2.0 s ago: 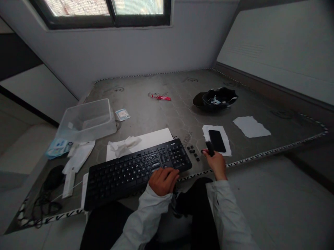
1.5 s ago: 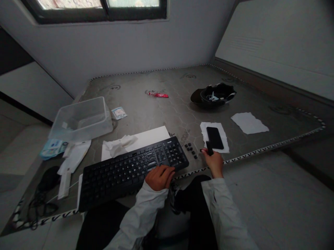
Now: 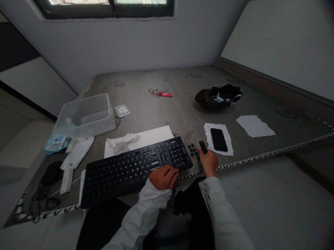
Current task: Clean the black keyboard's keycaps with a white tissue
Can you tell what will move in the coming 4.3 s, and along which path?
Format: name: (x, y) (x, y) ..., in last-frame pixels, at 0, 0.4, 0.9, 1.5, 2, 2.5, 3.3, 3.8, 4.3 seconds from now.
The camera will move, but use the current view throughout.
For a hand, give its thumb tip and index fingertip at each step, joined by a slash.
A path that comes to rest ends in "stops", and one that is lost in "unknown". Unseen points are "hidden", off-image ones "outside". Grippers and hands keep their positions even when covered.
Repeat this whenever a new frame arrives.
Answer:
black handheld prying tool: (203, 147) (200, 146) (206, 145) (221, 151) (205, 151) (196, 150) (189, 151) (193, 171) hidden
left hand: (177, 173)/(178, 171) (177, 172)/(178, 171) (177, 173)/(178, 171) (181, 172)/(178, 163) stops
right hand: (199, 149)/(201, 153) (196, 148)/(199, 150) (203, 145)/(203, 149) (225, 145)/(213, 157) (203, 145)/(200, 158) (195, 147)/(192, 155) (183, 151)/(183, 155) (182, 166)/(184, 173) unknown

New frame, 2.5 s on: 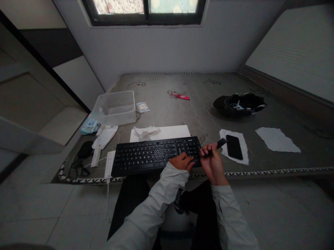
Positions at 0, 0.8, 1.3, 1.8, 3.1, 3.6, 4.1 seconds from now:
black handheld prying tool: (215, 147) (208, 146) (211, 164) hidden (235, 154) (214, 156) (213, 156)
right hand: (216, 143)/(211, 151) (203, 145)/(201, 150) (201, 158)/(201, 165) unknown

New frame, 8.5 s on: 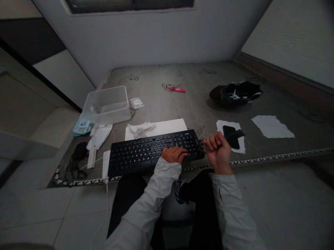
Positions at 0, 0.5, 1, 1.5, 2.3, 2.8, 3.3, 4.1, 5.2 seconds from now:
black handheld prying tool: (229, 137) (199, 144) (199, 144) (227, 136) (202, 142) (202, 142) (232, 132) (200, 132) (200, 132)
black keycap: hidden (183, 148) (185, 150) (213, 138) hidden hidden hidden hidden hidden
left hand: (187, 153)/(186, 152) (183, 149)/(184, 147) (189, 153)/(183, 149) (188, 152)/(185, 150) (188, 153)/(186, 152) (188, 153)/(186, 152) (182, 149)/(181, 144) (182, 151)/(183, 145) (182, 151)/(183, 145)
right hand: (218, 132)/(219, 145) (186, 150)/(184, 146) (188, 149)/(186, 149) (214, 139)/(213, 138) (201, 146)/(202, 146) (202, 145)/(202, 146) (225, 129)/(222, 134) (194, 130)/(196, 136) (194, 130)/(196, 136)

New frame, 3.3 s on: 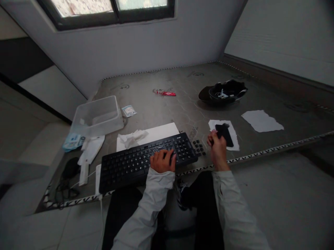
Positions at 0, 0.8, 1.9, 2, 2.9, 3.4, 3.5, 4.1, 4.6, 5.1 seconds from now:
black handheld prying tool: (220, 133) (189, 136) (189, 136) (188, 136) (187, 149) (185, 154) (183, 157) (197, 139) stops
right hand: (213, 130)/(211, 135) (183, 135)/(185, 140) (182, 134)/(185, 140) (182, 135)/(184, 140) (177, 146)/(181, 155) (172, 150)/(178, 159) (170, 152)/(177, 161) (190, 133)/(193, 145) (188, 135)/(188, 147) (189, 134)/(190, 147)

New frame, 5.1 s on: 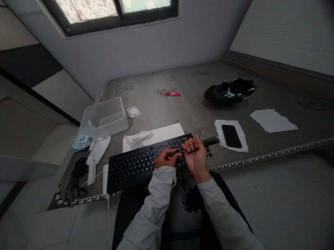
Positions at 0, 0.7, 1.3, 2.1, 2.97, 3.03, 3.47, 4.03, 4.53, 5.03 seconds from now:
black handheld prying tool: (205, 143) (187, 142) (218, 134) (200, 142) (202, 137) (202, 136) (204, 131) (198, 133) (193, 133) (187, 141)
black keycap: (178, 151) (176, 147) (207, 137) hidden hidden hidden hidden hidden hidden hidden
left hand: (180, 152)/(175, 150) (176, 151)/(169, 139) (177, 152)/(175, 145) (178, 152)/(178, 147) stops
right hand: (196, 135)/(197, 148) (177, 149)/(177, 145) (209, 137)/(209, 136) (199, 145)/(200, 146) unknown

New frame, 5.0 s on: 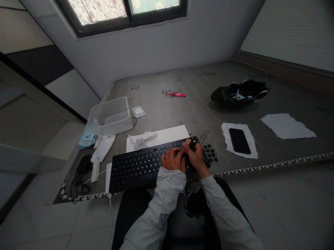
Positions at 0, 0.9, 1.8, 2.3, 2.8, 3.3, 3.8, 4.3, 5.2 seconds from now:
black handheld prying tool: (193, 144) (204, 146) (199, 142) (199, 140) (209, 140) (204, 142) (205, 141) (227, 140) (222, 147)
left hand: (184, 157)/(184, 152) (185, 156)/(184, 152) (182, 152)/(183, 148) (183, 152)/(183, 147) (184, 152)/(186, 152) (185, 152)/(186, 151) (185, 152)/(186, 151) (184, 153)/(185, 151) (181, 151)/(181, 147)
right hand: (183, 144)/(188, 151) (191, 141)/(195, 153) (188, 146)/(188, 144) (192, 145)/(191, 144) (206, 143)/(208, 143) (203, 144)/(205, 145) (203, 143)/(205, 144) (227, 143)/(228, 144) (222, 150)/(225, 148)

